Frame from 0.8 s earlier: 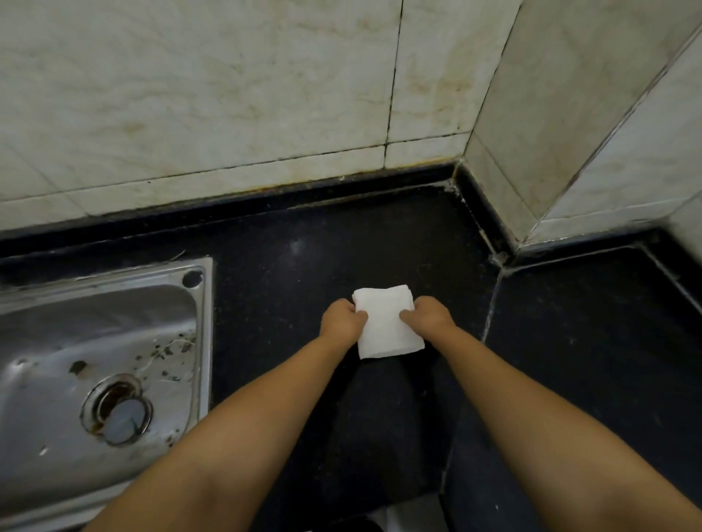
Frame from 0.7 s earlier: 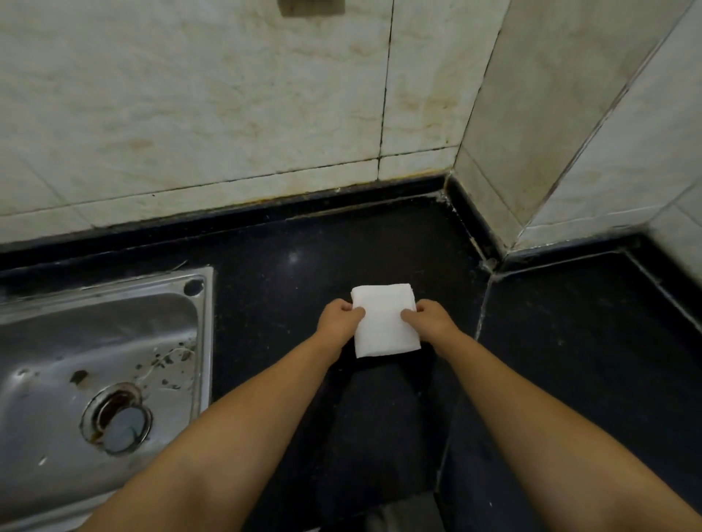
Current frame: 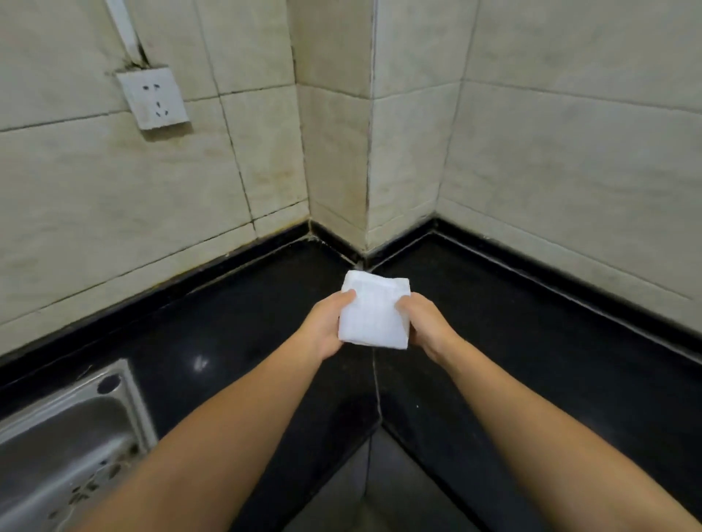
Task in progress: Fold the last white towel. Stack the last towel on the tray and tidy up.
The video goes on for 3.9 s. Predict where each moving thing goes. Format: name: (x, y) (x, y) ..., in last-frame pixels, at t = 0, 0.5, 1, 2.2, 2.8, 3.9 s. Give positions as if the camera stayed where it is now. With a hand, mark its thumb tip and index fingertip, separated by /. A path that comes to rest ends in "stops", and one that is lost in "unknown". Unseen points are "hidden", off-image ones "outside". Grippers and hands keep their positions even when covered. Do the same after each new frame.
folded white towel: (374, 310) outside hidden hidden hidden hidden
left hand: (355, 294)/(363, 295) (666, 503)/outside unknown
right hand: (396, 304)/(386, 300) outside unknown

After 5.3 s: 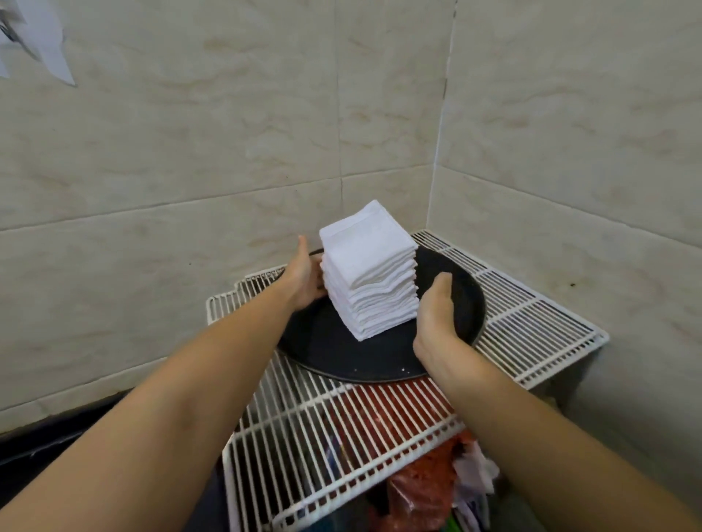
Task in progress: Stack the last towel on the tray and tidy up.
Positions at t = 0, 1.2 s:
left hand: (303, 238)/(343, 259) (376, 204)/(380, 233)
right hand: (441, 270)/(433, 278) (434, 262)/(454, 264)

